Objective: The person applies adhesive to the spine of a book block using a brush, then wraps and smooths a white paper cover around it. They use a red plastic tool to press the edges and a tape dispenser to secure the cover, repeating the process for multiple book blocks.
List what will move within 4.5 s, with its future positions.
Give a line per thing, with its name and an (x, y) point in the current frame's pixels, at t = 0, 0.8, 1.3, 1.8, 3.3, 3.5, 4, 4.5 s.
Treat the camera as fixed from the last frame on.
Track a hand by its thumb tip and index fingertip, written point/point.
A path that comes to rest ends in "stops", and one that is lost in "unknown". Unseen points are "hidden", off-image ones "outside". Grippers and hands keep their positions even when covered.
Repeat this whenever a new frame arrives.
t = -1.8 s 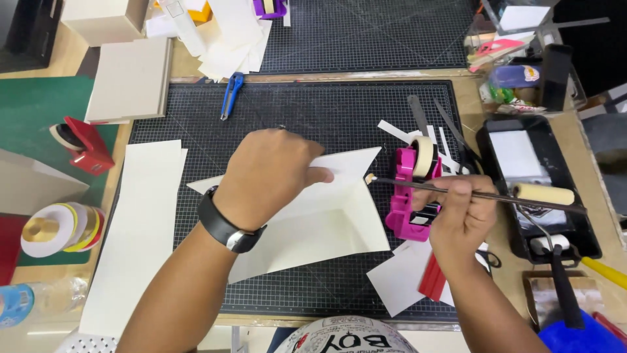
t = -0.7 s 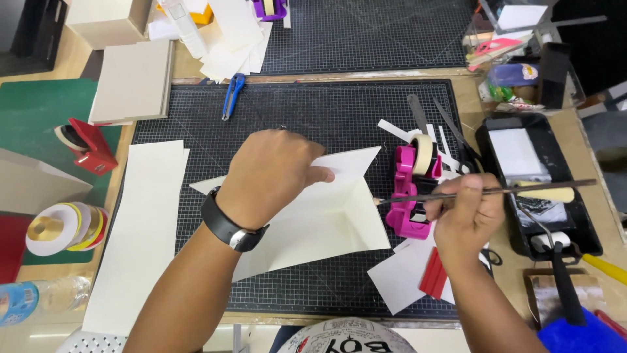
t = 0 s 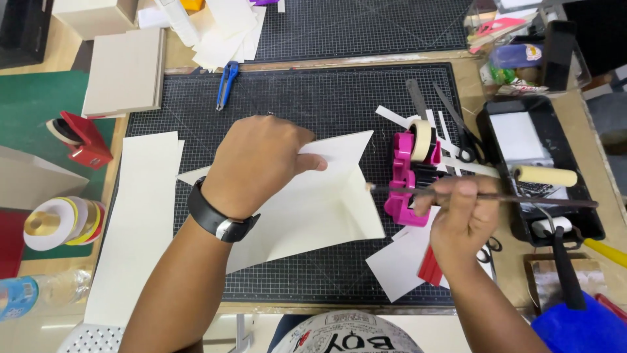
folded cardboard box: (299, 203) (298, 203) (299, 202) (300, 204) (316, 211) (314, 208) (282, 201) (287, 203)
long thin glue brush: (480, 196) (496, 231) (494, 253) (496, 241) (575, 251) hidden hidden hidden
left hand: (327, 162)/(284, 166) (327, 168)/(285, 167) (326, 164)/(280, 167) (328, 167)/(285, 169) (325, 165)/(324, 137) (317, 153)/(319, 128) (336, 217)/(344, 192) (351, 227)/(365, 194)
right hand: (464, 184)/(448, 188) (489, 221)/(464, 223) (507, 251)/(494, 250) (513, 235)/(493, 226) (554, 253)/(557, 243) outside (362, 268)/(364, 172) (360, 268)/(363, 182)

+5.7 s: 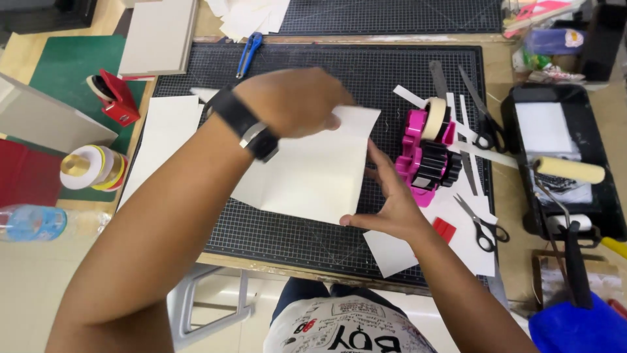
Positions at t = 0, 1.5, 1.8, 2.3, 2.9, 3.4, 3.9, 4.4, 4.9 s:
folded cardboard box: (304, 167) (288, 157) stops
left hand: (336, 121)/(348, 114) (316, 186)/(354, 148) (319, 185)/(354, 149) (321, 188)/(352, 152) (329, 215)/(353, 154) (341, 224)/(344, 165) (341, 223)/(341, 172) stops
right hand: (343, 220)/(370, 141) (337, 223)/(370, 152) (337, 223)/(370, 153) (335, 223)/(368, 154) (334, 224)/(368, 155) (338, 221)/(363, 168) (338, 218)/(360, 177) stops

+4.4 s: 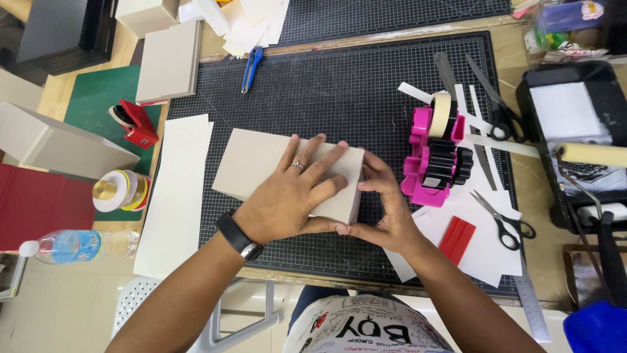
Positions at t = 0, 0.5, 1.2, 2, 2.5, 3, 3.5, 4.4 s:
left hand: (345, 234)/(342, 183) (345, 234)/(343, 184) (345, 232)/(335, 196) (347, 227)/(344, 212) stops

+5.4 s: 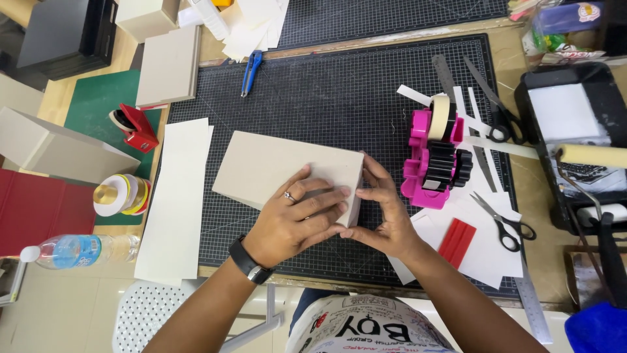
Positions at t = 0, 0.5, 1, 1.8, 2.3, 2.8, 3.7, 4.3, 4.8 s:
small piece of masking tape: hidden hidden hidden hidden (434, 176) (436, 177) (360, 212) (355, 214) (354, 215)
left hand: (350, 229)/(343, 215) (348, 227)/(342, 215) (348, 233)/(344, 219) (349, 233)/(347, 219) (345, 232)/(338, 219) (338, 226)/(339, 216) (332, 221)/(339, 203) (337, 221)/(338, 203) (338, 221)/(339, 203)
right hand: (342, 230)/(357, 193) (342, 232)/(361, 189) (342, 232)/(361, 191) (477, 146)/(466, 151) (463, 159)/(470, 169) (444, 174)/(453, 170) (374, 213)/(369, 216) (367, 213)/(363, 219) (366, 213)/(362, 218)

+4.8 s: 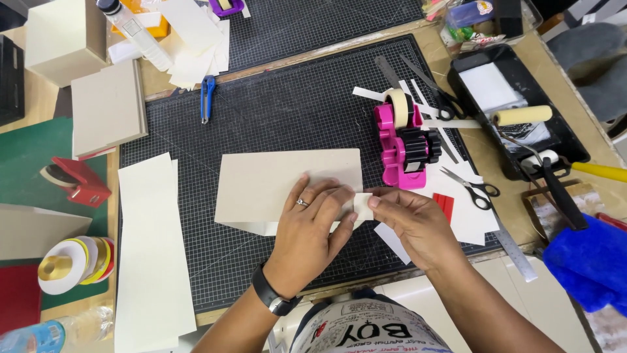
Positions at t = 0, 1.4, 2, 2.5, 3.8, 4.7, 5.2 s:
folded cardboard box: (289, 189) (293, 190) (293, 187) (293, 188) (295, 191) (293, 190) (303, 193)
left hand: (355, 214)/(352, 196) (358, 217)/(362, 201) (365, 220)/(360, 203) (364, 220)/(359, 204) (366, 226)/(352, 231) (341, 173)/(347, 163) (344, 160)/(359, 138)
right hand: (373, 201)/(370, 208) (370, 208)/(371, 215) (367, 206)/(373, 218) (365, 210)/(378, 213) (378, 179)/(384, 179) (432, 122)/(424, 133) (429, 131)/(439, 133)

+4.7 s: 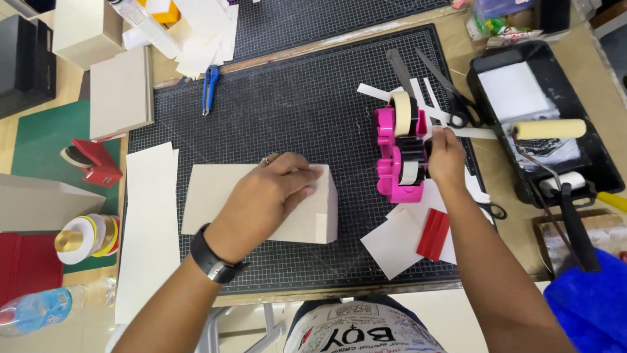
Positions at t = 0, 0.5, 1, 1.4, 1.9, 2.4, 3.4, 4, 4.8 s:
small piece of masking tape: (409, 173) (409, 173) (408, 168) (411, 171) (388, 180) (345, 194) (340, 196) (341, 196) (336, 192)
left hand: (310, 189)/(318, 178) (318, 174)/(340, 150) (319, 178)/(335, 171) (320, 179)/(334, 173) (319, 179)/(334, 171) (313, 173)/(327, 166) (314, 182)/(323, 170) (328, 169)/(327, 171) (326, 186)/(333, 165)
right hand: (439, 128)/(431, 139) (430, 141)/(441, 144) (414, 158)/(420, 156) (412, 161)/(417, 157) (387, 169)/(382, 175) (346, 182)/(351, 194) (342, 186)/(343, 197) (343, 185)/(343, 195) (340, 186)/(336, 190)

